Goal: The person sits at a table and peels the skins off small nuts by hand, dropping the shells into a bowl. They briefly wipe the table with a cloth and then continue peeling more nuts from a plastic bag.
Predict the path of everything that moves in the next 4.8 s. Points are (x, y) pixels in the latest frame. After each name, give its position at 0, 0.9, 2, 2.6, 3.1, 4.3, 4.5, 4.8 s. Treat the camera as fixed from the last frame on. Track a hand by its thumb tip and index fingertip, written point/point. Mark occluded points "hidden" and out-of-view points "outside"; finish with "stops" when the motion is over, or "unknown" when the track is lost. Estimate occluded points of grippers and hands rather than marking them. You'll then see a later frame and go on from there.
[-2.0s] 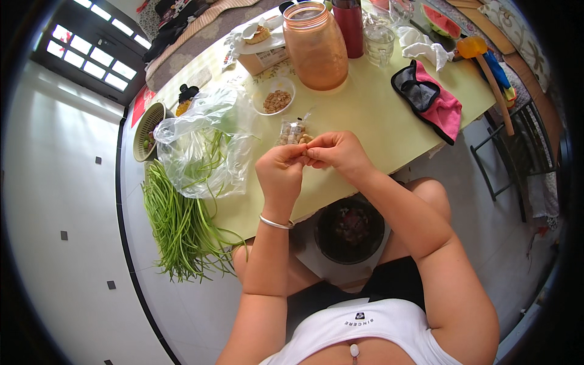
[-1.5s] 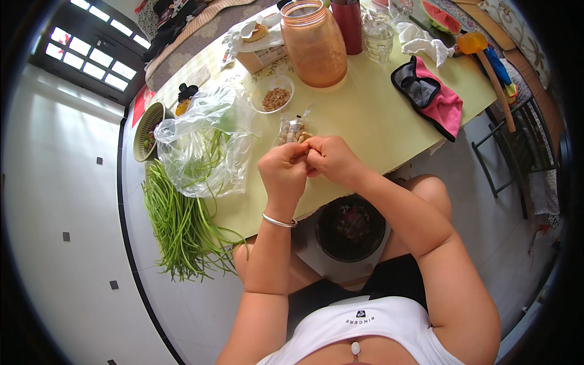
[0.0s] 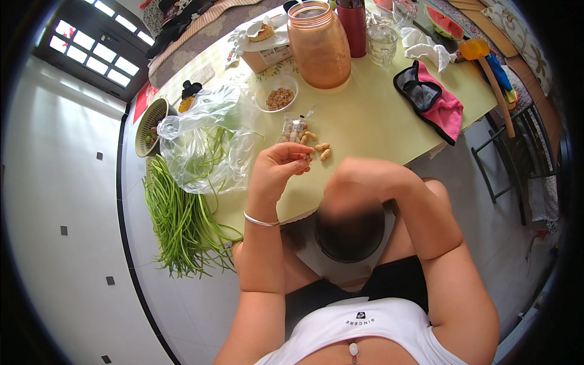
peanut in shell: (308, 157) (304, 144) (308, 152) (311, 146) (310, 148) (290, 144) (293, 144) (313, 155)
left hand: (305, 161)/(307, 149) (306, 149)/(303, 138) (309, 158)/(308, 148) (312, 153)/(311, 137) (311, 154)/(309, 141) (288, 151)/(291, 136) (292, 153)/(293, 137) (310, 163)/(313, 147)
right hand: (336, 203)/(335, 201) (313, 144)/(310, 143) (313, 155)/(315, 157) (315, 145)/(316, 148) (315, 149)/(317, 151) (343, 220)/(342, 211) (330, 195)/(323, 194) (320, 163)/(305, 157)

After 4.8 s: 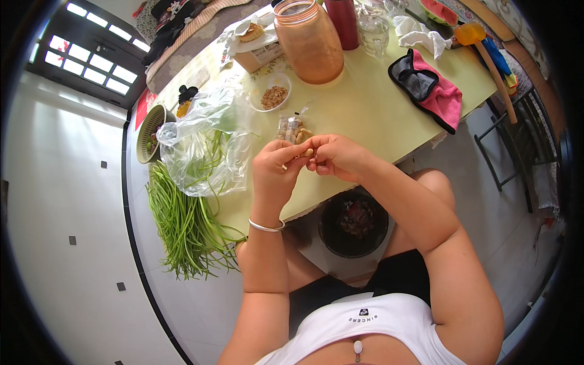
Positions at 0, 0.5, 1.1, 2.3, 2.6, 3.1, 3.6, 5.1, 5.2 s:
peanut in shell: (322, 151) (322, 151) (322, 151) (322, 151) (322, 151) (322, 151) (322, 151) (308, 145) (309, 145)
left hand: (306, 160)/(307, 144) (304, 159)/(304, 143) (302, 147)/(297, 143) (299, 151)/(300, 144) (306, 153)/(304, 139) (306, 152)/(303, 143) (312, 163)/(307, 154) (307, 151)/(308, 137) (308, 151)/(310, 138)
right hand: (316, 160)/(301, 154) (305, 148)/(304, 150) (306, 143)/(307, 143) (310, 141)/(310, 142) (309, 143)/(306, 144) (311, 148)/(306, 150) (329, 113)/(318, 127) (309, 147)/(310, 147) (310, 147)/(311, 147)

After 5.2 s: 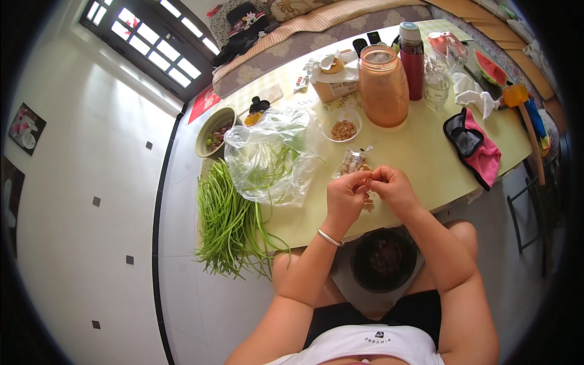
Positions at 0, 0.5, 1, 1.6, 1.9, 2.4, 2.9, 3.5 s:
left hand: (365, 184)/(369, 174) (361, 184)/(361, 167) (361, 187)/(363, 174) (360, 183)/(361, 174) (360, 187)/(363, 178) (359, 186)/(363, 182) (361, 184)/(361, 179) (354, 173)/(352, 165)
right hand: (368, 182)/(369, 182) (367, 182)/(368, 181) (365, 183)/(365, 182) (367, 179)/(364, 181) (366, 182)/(363, 184) (365, 183)/(364, 186) (365, 182)/(362, 184) (374, 172)/(366, 169)

